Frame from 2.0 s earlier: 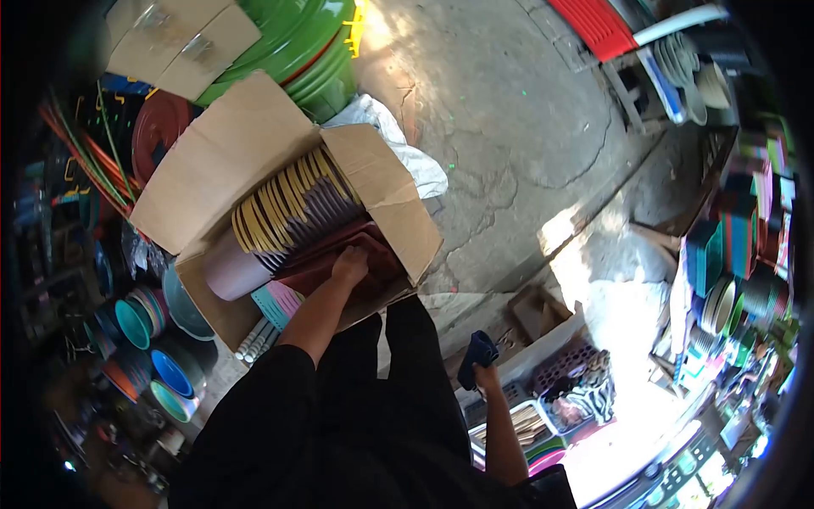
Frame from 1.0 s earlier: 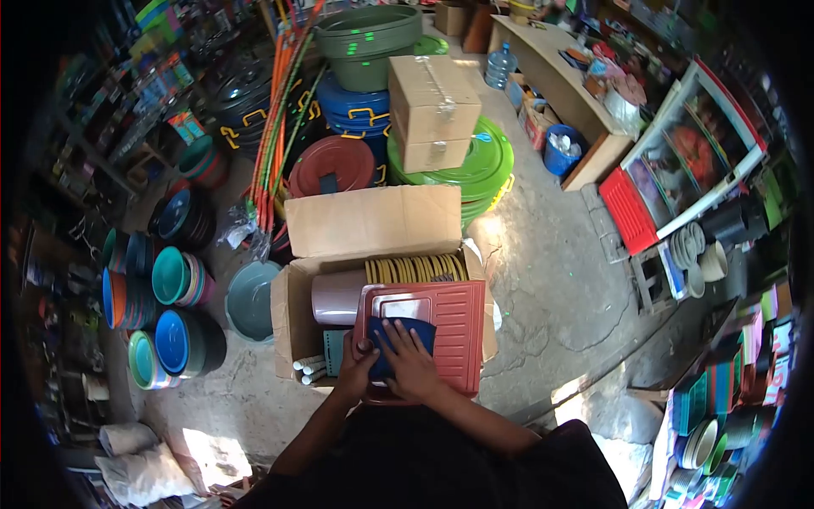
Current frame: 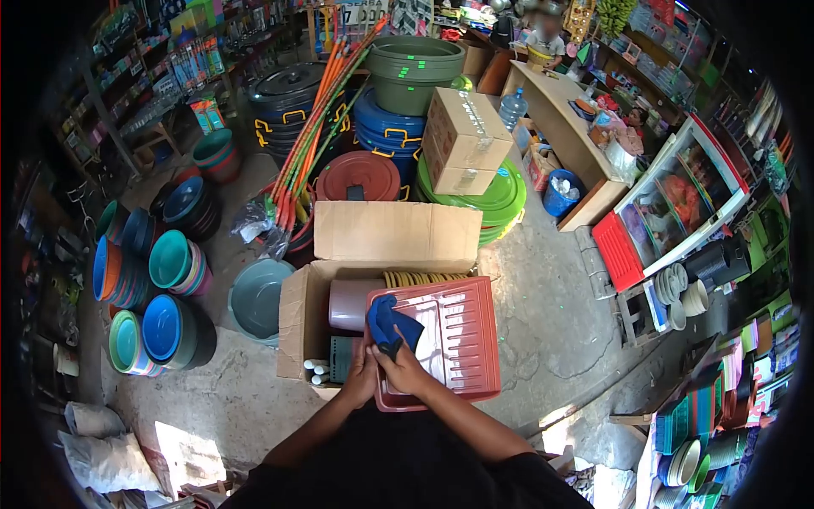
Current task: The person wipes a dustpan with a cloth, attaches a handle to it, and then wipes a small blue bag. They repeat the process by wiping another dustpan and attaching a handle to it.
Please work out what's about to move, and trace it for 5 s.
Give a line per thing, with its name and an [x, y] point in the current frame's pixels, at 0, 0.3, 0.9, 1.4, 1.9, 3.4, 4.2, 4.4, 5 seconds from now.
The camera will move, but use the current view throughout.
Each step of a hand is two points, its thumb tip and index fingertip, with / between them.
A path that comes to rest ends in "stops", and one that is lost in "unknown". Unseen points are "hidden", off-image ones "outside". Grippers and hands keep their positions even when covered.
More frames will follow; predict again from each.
blue cloth: [392, 326] [392, 380] [432, 342] [388, 343] [387, 356] [409, 323] [421, 360] [499, 328] [413, 325]
red-brown plastic dustpan: [435, 342] [410, 337] [381, 329] [388, 327] [366, 321] [376, 371] [401, 316] [393, 314] [413, 336]
left hand: [369, 348]/[372, 329] [350, 344]/[357, 334] [335, 345]/[338, 333] [345, 343]/[346, 329] [323, 334]/[326, 325] [374, 333]/[381, 337] [337, 307]/[359, 306] [325, 307]/[348, 306] [358, 318]/[376, 323]
right hand: [374, 358]/[369, 337] [398, 410]/[380, 387] [410, 365]/[419, 328] [389, 373]/[379, 335] [390, 389]/[378, 356] [393, 362]/[391, 317] [419, 383]/[407, 364] [489, 342]/[506, 321] [412, 356]/[411, 315]

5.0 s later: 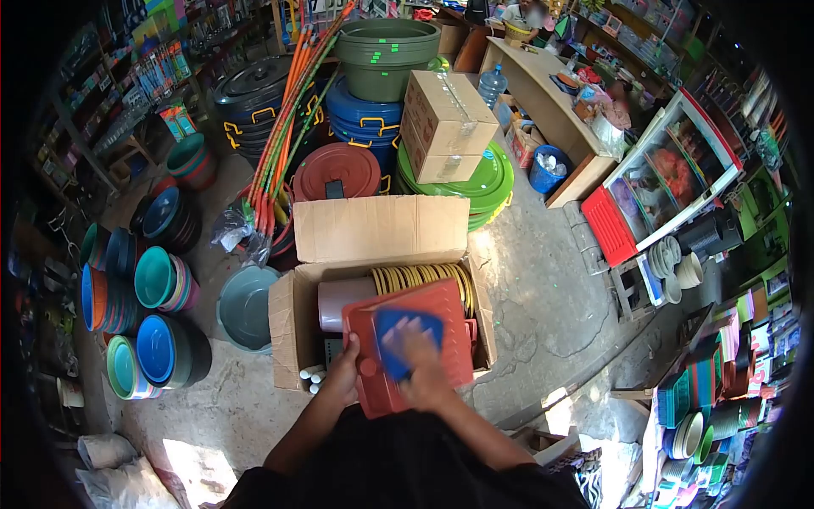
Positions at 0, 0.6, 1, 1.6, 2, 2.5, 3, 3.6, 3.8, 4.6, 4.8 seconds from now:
blue cloth: [407, 338] [418, 344] [349, 412] [303, 376] [298, 350] [488, 288] [500, 337] [513, 327] [510, 332] [318, 344] [314, 348]
red-brown plastic dustpan: [408, 347] [383, 377] [320, 394] [291, 462] [279, 453] [255, 350] [287, 306] [270, 323] [277, 322] [289, 317] [293, 319]
white plastic dustpan handle: hidden hidden hidden [300, 375] [291, 360] [361, 291] [373, 325] [370, 329] [364, 332] [414, 347] [417, 360]
left hand: [348, 336]/[368, 337] [374, 391]/[362, 388] [306, 418]/[295, 413] [296, 498]/[279, 490] [279, 478]/[268, 478] [249, 377]/[229, 365] [269, 332]/[250, 316] [262, 353]/[244, 330] [267, 354]/[248, 332] [303, 361]/[279, 331] [307, 364]/[283, 333]
right hand: [410, 370]/[404, 329] [436, 358]/[431, 333] [364, 423]/[345, 404] [299, 383]/[302, 363] [299, 360]/[298, 343] [497, 264]/[498, 252] [516, 311]/[511, 304] [526, 310]/[530, 295] [528, 313]/[532, 298] [342, 361]/[332, 316] [319, 369]/[320, 318]

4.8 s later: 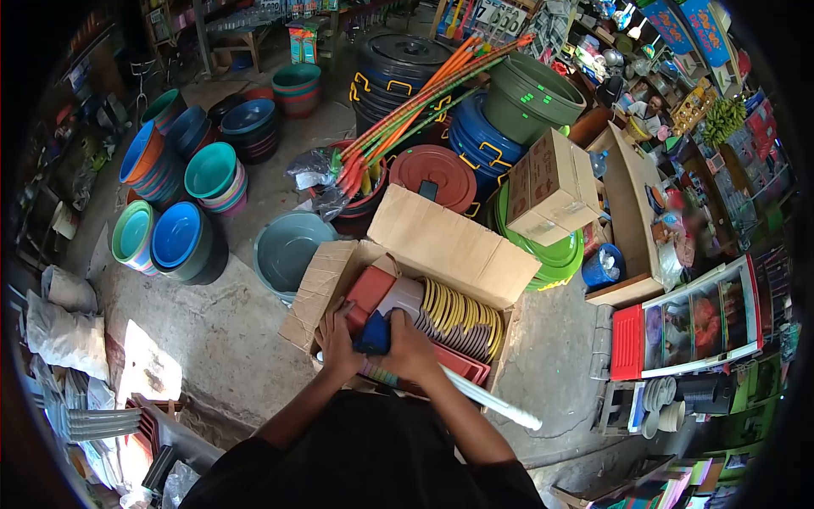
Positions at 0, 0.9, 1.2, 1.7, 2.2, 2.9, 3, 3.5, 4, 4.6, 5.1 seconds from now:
blue cloth: [375, 332] [542, 384] [570, 358] [408, 390] [259, 268] [155, 242] [121, 237] [63, 242] hidden hidden hidden
red-brown plastic dustpan: [366, 295] [330, 290] [296, 296] [259, 406] [196, 414] [159, 401] [150, 394] [118, 401] [95, 402] [108, 428] [125, 449]
white plastic dustpan handle: [463, 386] [420, 351] [408, 338] [350, 382] [235, 364] [165, 332] [145, 322] [90, 319] [63, 359] [82, 431] [92, 449]
left hand: [356, 341]/[351, 303] [314, 320]/[304, 289] [287, 324]/[274, 304] [263, 448]/[241, 447] [176, 436]/[163, 442] [119, 394]/[115, 404] [106, 380]/[103, 390] [72, 373]/[70, 382] [76, 397]/[81, 408] [86, 413]/[93, 419] unknown
right hand: [371, 353]/[394, 307] [540, 403]/[551, 370] [566, 350]/[569, 347] [329, 394]/[332, 375] [261, 278]/[264, 258] [150, 246]/[163, 246] [115, 237]/[125, 228] [61, 242]/[65, 238] unknown

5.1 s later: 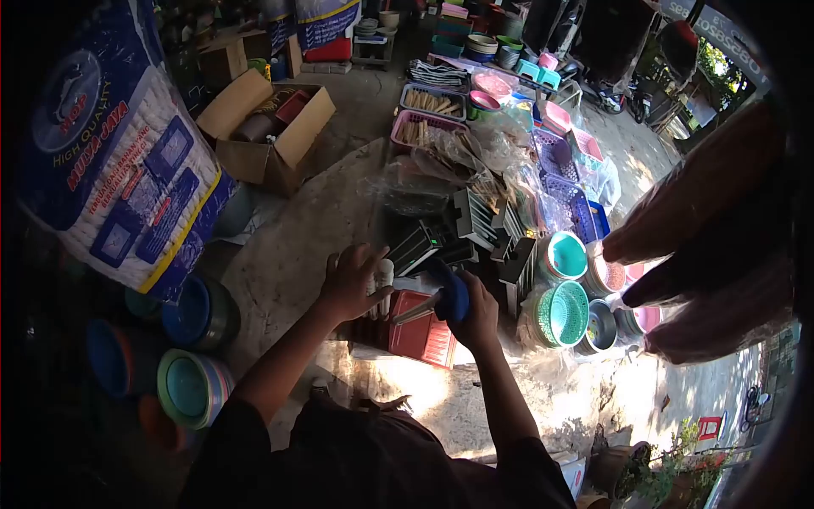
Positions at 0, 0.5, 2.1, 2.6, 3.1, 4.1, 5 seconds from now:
blue cloth: [449, 291] [421, 276] [357, 409] [328, 405] [281, 224] [306, 119] [310, 113]
white plastic dustpan handle: [418, 309] [404, 298] [405, 295] [405, 295] hidden hidden hidden
left hand: [387, 287]/[383, 254] [384, 286]/[382, 262] [207, 412]/[207, 405] [200, 365]/[201, 359] [186, 315]/[186, 314] [221, 129]/[221, 132] [255, 114]/[249, 120]
right hand: [440, 302]/[460, 273] [412, 287]/[432, 262] [354, 412]/[360, 402] [318, 369]/[322, 372] [279, 225]/[284, 221] [307, 118]/[308, 119] [309, 109]/[310, 109]

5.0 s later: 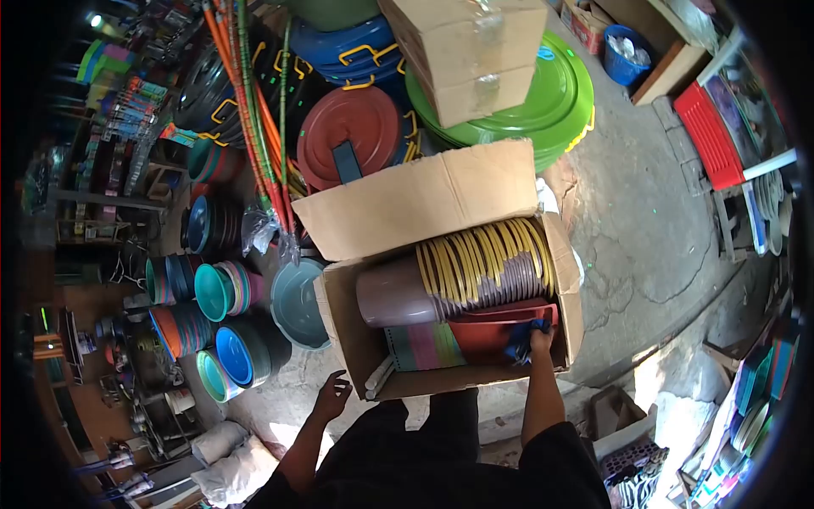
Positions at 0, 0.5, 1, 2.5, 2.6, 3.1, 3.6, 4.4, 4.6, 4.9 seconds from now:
blue cloth: [524, 340] [479, 387] [330, 425] [309, 419] [327, 420] [268, 429] [334, 442] [327, 462] [304, 462] [290, 467]
red-brown plastic dustpan: [501, 335] [480, 356] [347, 374] [336, 424] [318, 427] [317, 421] [270, 388] [307, 419] [316, 436] [302, 445]
left hand: [350, 389]/[343, 374] [347, 388]/[347, 378] [338, 399]/[336, 365] [285, 427]/[288, 415] [272, 431]/[274, 415] [255, 421]/[266, 406] [216, 402]/[229, 398] [290, 457]/[286, 435] [284, 448]/[289, 438] [259, 444]/[278, 440]
right hand: [533, 330]/[543, 320] [491, 378]/[493, 369] [336, 434]/[333, 421] [315, 433]/[288, 411] [326, 431]/[317, 412] [271, 442]/[247, 420] [337, 457]/[318, 435] [327, 473]/[308, 459] [319, 476]/[288, 457] [297, 476]/[271, 458]

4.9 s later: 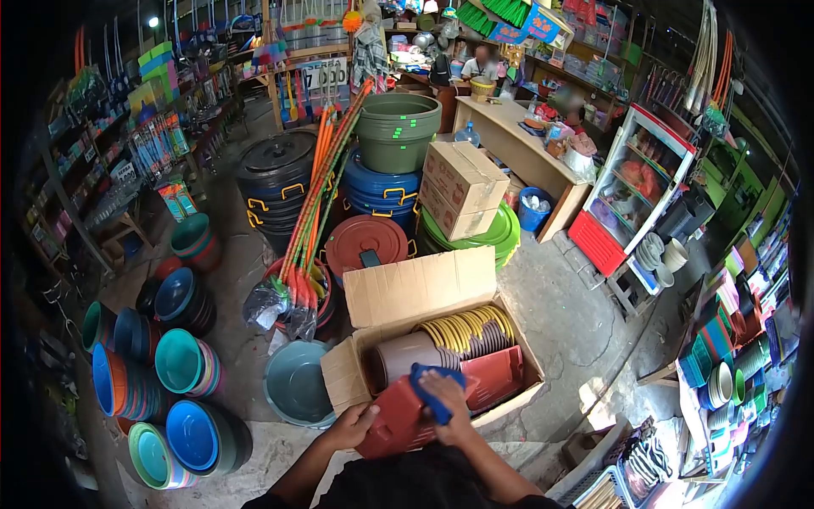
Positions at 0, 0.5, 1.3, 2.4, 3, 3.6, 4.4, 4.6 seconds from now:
blue cloth: [438, 388] [407, 374] [459, 380] [437, 351] [404, 432] [391, 425] [398, 436] [404, 424]
red-brown plastic dustpan: [404, 417] [395, 409] [373, 369] [384, 407] [380, 410] [310, 428] stops
left hand: [375, 408]/[386, 411] [364, 393]/[379, 392] [315, 371]/[341, 366] [336, 399]/[350, 400] [349, 420]/[349, 417] [307, 455]/[280, 440] [309, 455]/[280, 435] [312, 448]/[284, 427]
right hand: [429, 419]/[419, 385] [387, 404]/[379, 369] [438, 403]/[448, 372] [429, 359]/[437, 349] [393, 450]/[386, 428] [385, 433]/[392, 421] [386, 434]/[386, 428] [392, 428]/[395, 416]

